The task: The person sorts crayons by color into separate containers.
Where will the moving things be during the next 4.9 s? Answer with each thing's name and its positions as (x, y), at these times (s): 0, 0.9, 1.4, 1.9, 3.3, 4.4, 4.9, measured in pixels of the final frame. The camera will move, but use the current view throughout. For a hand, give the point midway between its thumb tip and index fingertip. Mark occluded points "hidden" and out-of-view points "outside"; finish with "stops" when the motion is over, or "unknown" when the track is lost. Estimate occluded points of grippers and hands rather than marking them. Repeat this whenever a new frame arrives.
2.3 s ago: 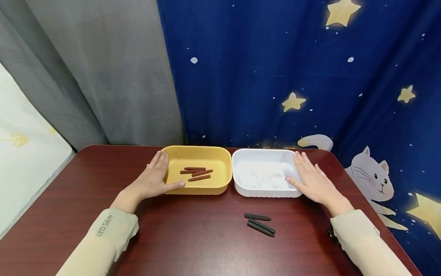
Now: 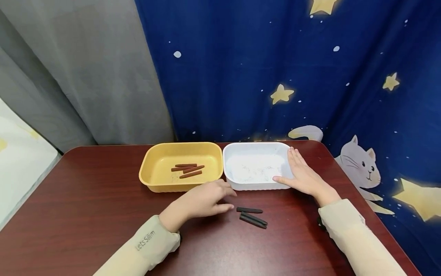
black crayon: (249, 210) (249, 210) (250, 211) (248, 211) (246, 176) (256, 163) (254, 167)
left hand: (231, 202) (238, 212) (236, 213) (234, 212) (233, 176) (244, 164) (244, 166)

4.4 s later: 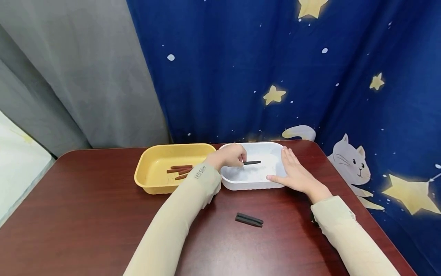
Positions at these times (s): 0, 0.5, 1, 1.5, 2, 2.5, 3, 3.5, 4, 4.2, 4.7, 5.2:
black crayon: (250, 218) (250, 218) (250, 218) (250, 218) (250, 218) (250, 218) (250, 218) (253, 218) (254, 208) (255, 202) (247, 176) (249, 171)
left hand: (239, 164) (239, 166) (239, 166) (243, 172) (253, 207) (245, 219) (243, 219) (242, 219) (246, 210) (247, 203) (240, 178) (243, 171)

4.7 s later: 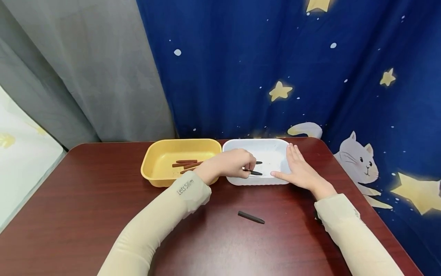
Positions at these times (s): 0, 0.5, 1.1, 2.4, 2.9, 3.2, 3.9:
left hand: (245, 173) (247, 168) (245, 168) (252, 207) (246, 213) (246, 213) (246, 222)

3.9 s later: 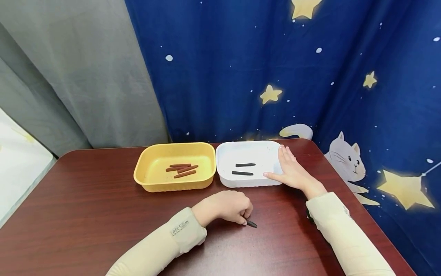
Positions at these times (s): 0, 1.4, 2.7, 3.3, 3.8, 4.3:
black crayon: (247, 222) (245, 196) (250, 167) (246, 169) stops
left hand: (240, 223) (237, 198) (242, 169) (238, 170) stops

